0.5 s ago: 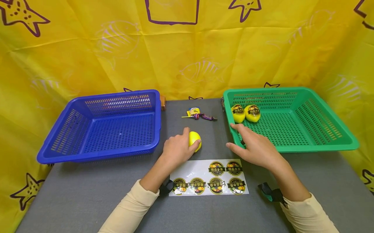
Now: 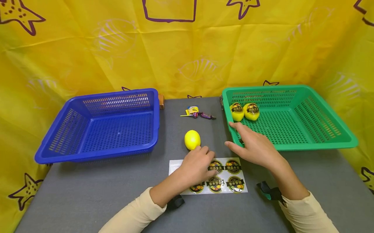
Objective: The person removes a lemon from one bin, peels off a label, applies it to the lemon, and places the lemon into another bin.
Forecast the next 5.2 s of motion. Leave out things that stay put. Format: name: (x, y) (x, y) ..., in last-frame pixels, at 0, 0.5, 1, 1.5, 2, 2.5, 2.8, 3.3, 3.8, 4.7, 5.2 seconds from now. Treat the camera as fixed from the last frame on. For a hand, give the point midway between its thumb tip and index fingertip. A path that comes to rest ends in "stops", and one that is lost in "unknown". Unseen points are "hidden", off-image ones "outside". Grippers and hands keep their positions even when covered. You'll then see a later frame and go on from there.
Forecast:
round black and gold fruit label: (216, 167) (216, 167) (216, 168) (213, 165) (194, 136) stops
left hand: (213, 166) (212, 170) (212, 170) (210, 160) (189, 133) (188, 130) (187, 131) (186, 131) (186, 132) stops
right hand: (226, 133) (224, 141) (228, 178) (227, 178) (206, 160) (193, 138) (190, 138) (189, 134) (190, 133) stops

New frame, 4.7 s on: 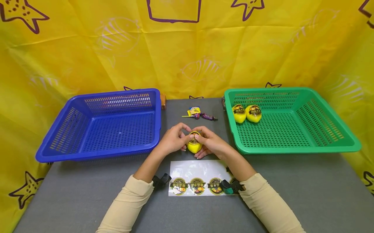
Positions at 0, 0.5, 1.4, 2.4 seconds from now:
yellow lemon: (195, 142) (195, 142) (198, 139) (236, 116)
round black and gold fruit label: (195, 137) (195, 136) (198, 133) (240, 112)
left hand: (190, 135) (190, 134) (190, 133) (191, 142)
right hand: (192, 134) (194, 134) (196, 130) (230, 114)

